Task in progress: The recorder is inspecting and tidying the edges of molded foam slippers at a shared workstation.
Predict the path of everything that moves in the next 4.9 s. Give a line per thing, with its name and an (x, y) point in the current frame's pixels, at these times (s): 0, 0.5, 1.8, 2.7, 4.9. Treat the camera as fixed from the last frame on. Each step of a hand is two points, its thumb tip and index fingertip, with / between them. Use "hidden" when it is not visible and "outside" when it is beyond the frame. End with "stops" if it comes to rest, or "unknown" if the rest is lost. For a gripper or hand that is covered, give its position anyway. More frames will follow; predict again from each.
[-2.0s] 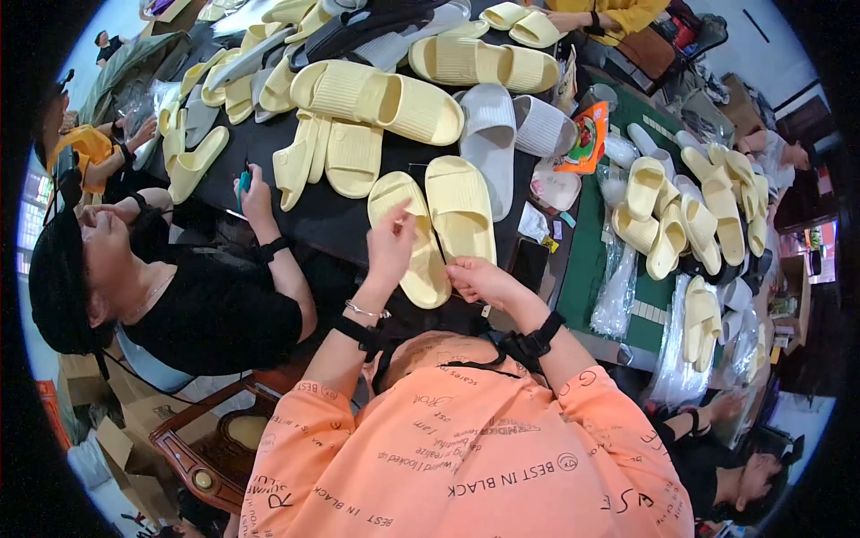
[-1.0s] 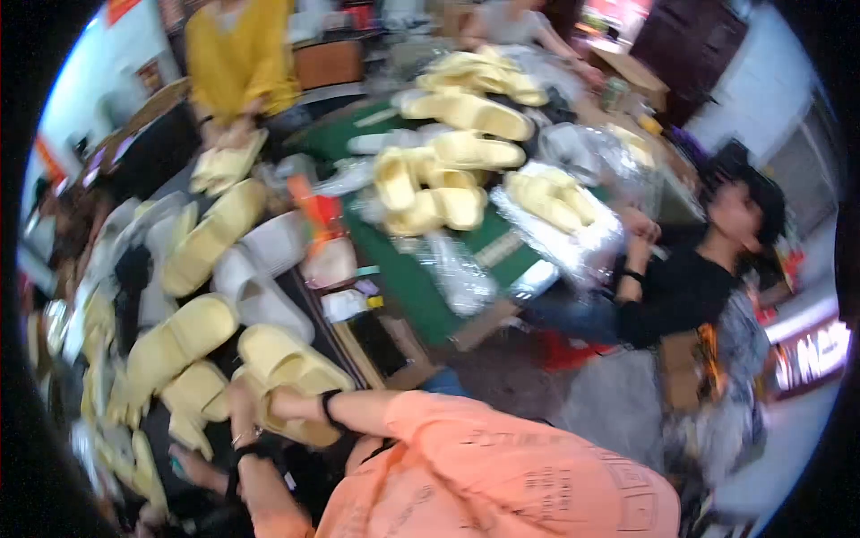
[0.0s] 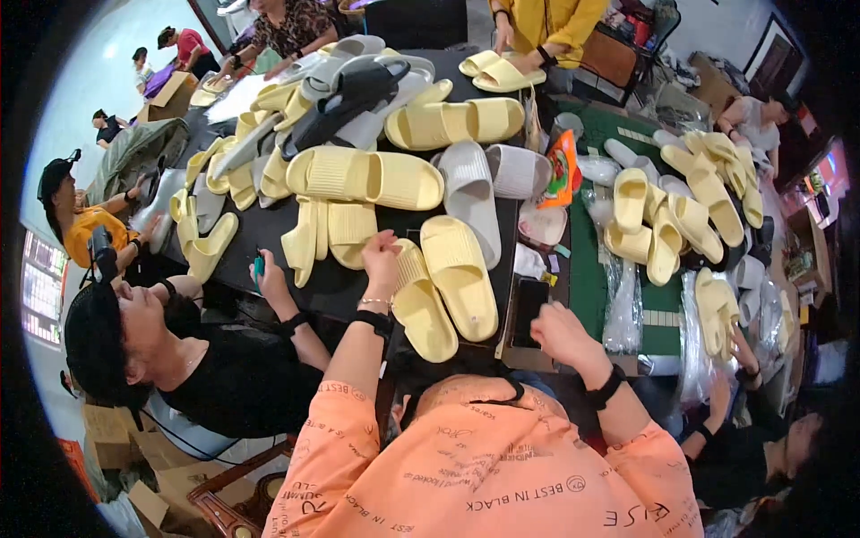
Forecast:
left hand: (390, 246)/(393, 233) (426, 239)/(432, 233) (419, 232)/(422, 236) (411, 221)/(419, 216) (416, 235)/(422, 234)
right hand: (536, 331)/(539, 333) (453, 306)/(454, 305) (436, 285)/(436, 279) (437, 233)/(436, 231) (432, 235)/(433, 239)

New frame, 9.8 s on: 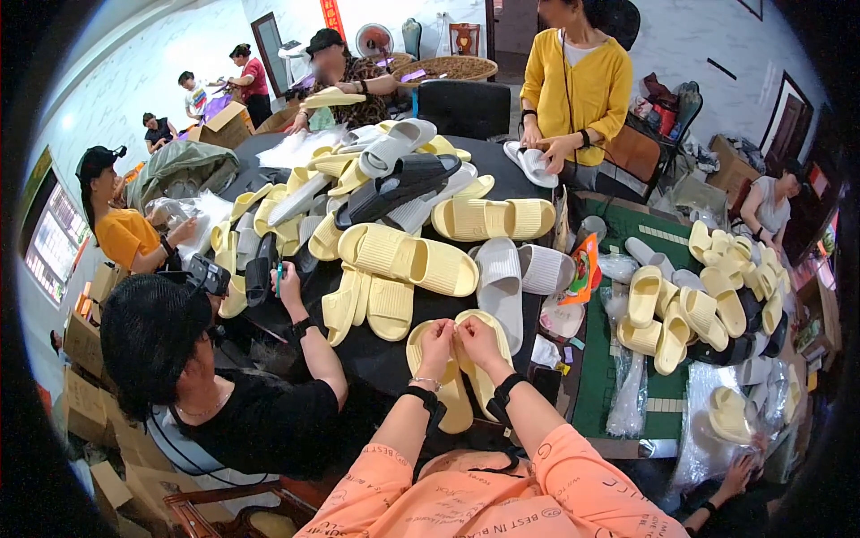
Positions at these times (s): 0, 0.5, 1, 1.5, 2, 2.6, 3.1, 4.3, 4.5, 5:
pale yellow foam slipper: (445, 379) (445, 378) (446, 379) (447, 377) (445, 377) (444, 378) (457, 389) (707, 339) (707, 339) (702, 357)
pale yellow foam slipper: (482, 363) (483, 363) (483, 363) (484, 362) (484, 361) (484, 362) (492, 365) (688, 328) stops
pale yellow ribbed foam slipper: (433, 266) (433, 266) (433, 266) (433, 266) (433, 266) (433, 266) (433, 266) (430, 266) (430, 264) (509, 372)
pale yellow ribbed foam slipper: (382, 252) (382, 252) (382, 252) (382, 252) (382, 252) (382, 252) (382, 252) (377, 251) (380, 251) (534, 314)
left hand: (451, 323)/(454, 324) (447, 320)/(453, 321) (449, 321)/(456, 322) (452, 322)/(456, 323) (454, 323)/(457, 324) (444, 321)/(450, 320) (441, 316)/(446, 309) (426, 286)/(403, 266) (432, 267)/(429, 271) (475, 356)/(482, 360)
right hand: (461, 327)/(462, 329) (460, 326)/(462, 329) (458, 328)/(460, 329) (458, 327)/(462, 330) (460, 327)/(462, 331) (465, 338)/(468, 334) (446, 395)/(448, 370) (694, 345)/(691, 344) (687, 346)/(692, 335) (572, 328)/(535, 326)

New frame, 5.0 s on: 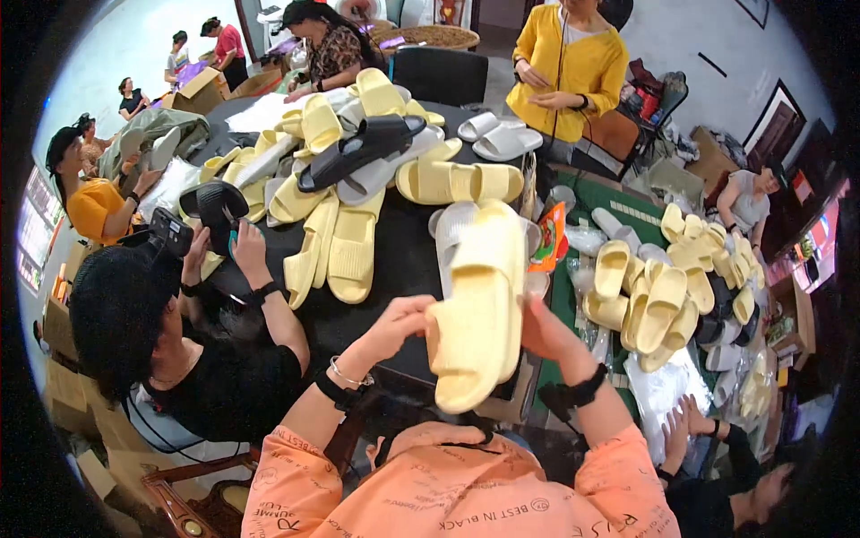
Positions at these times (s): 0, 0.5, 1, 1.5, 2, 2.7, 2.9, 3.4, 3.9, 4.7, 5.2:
pale yellow ribbed foam slipper: (468, 336) (470, 334) (429, 358) (404, 338) (403, 343) (399, 342) (397, 341) (409, 327) (407, 319) stops
pale yellow ribbed foam slipper: (493, 276) (492, 286) (508, 280) (468, 349) (476, 372) (453, 354) (462, 363) (458, 318) stops
left hand: (432, 318)/(439, 323) (483, 362)/(469, 342) (410, 387)/(409, 381) (416, 363)/(417, 347) (433, 318)/(417, 322) (430, 338)/(425, 342) (425, 336)/(421, 342) (449, 318)/(434, 325) (443, 315)/(435, 324) (431, 312)/(417, 312) (433, 314)/(420, 314)
right hand: (534, 294)/(496, 291) (488, 328)/(487, 297) (522, 296)/(504, 292) (490, 358)/(479, 344) (500, 366)/(488, 362) (475, 349)/(467, 344) (484, 358)/(475, 351) (478, 320)/(477, 311) (482, 326)/(487, 313) (593, 405)/(592, 410) (591, 407)/(587, 409)

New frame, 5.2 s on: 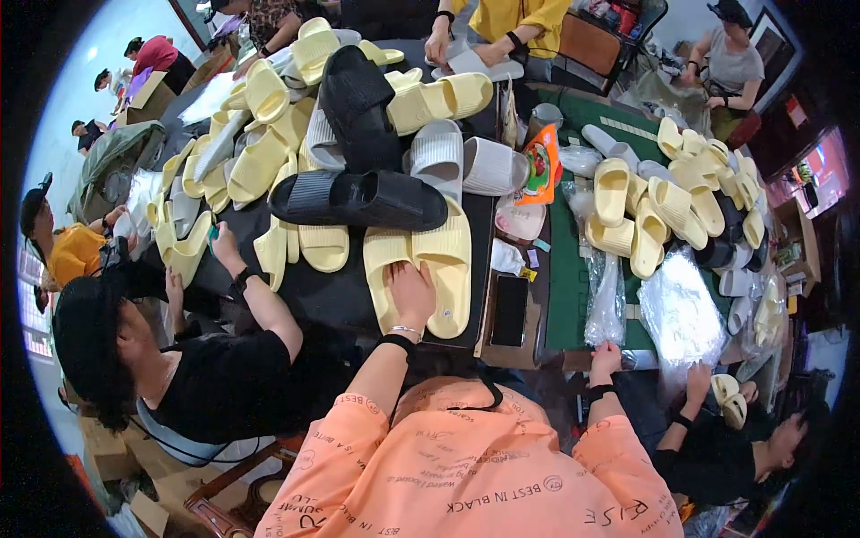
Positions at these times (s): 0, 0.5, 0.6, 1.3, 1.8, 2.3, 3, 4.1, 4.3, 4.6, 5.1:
pale yellow ribbed foam slipper: (392, 280) (392, 280) (392, 280) (392, 280) (392, 280) (395, 288) (378, 286) (400, 295) (401, 295) (411, 302) (409, 303)
left hand: (423, 265)/(409, 267) (422, 266)/(408, 265) (422, 266)/(408, 266) (440, 301)/(440, 291) (437, 280)/(444, 275) (377, 242)/(381, 234) (380, 229)/(379, 229) (402, 241)/(400, 242) (398, 237)/(399, 235) (407, 237)/(405, 236) (414, 220)/(415, 221)
right hand: (606, 341)/(602, 343) (585, 427)/(583, 429) (583, 450)/(580, 453) (466, 302)/(470, 304) (444, 305)/(439, 302) (424, 308)/(425, 320) (369, 278)/(368, 271) (390, 282)/(381, 283) (419, 320)/(420, 330) (474, 324)/(477, 319) (455, 320)/(455, 315)

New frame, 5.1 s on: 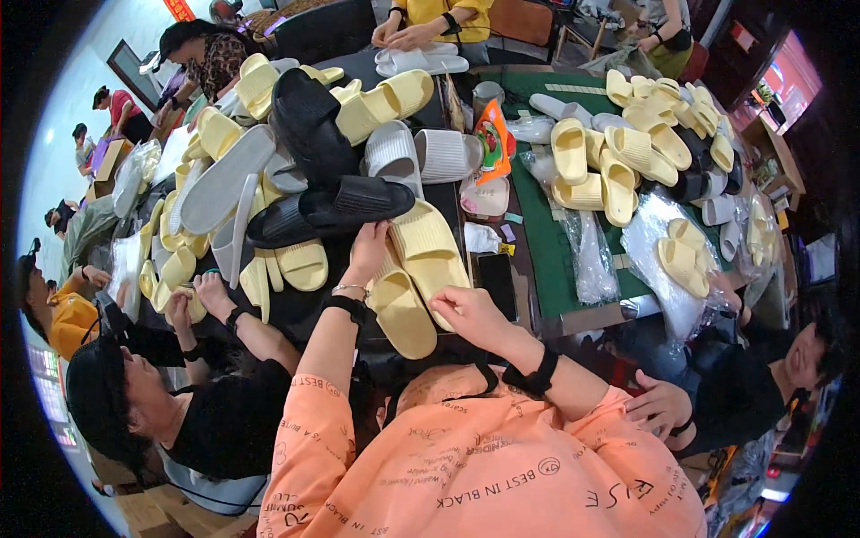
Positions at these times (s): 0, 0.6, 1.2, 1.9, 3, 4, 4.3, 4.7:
pale yellow ribbed foam slipper: (398, 304) (398, 305) (509, 308) (581, 292) (594, 288) stops
pale yellow ribbed foam slipper: (430, 258) (437, 261) (556, 285) (606, 278) (618, 272) stops
left hand: (383, 223)/(385, 223) (394, 228)/(400, 232) (535, 230)/(537, 235) (594, 246)/(592, 252) (585, 231)/(588, 234) (580, 236)/(583, 236) stops
right hand: (439, 305)/(439, 300) (420, 271)/(421, 271) (546, 283)/(541, 280) (599, 287)/(597, 286) (601, 242)/(599, 240) (596, 241)/(594, 241) stops

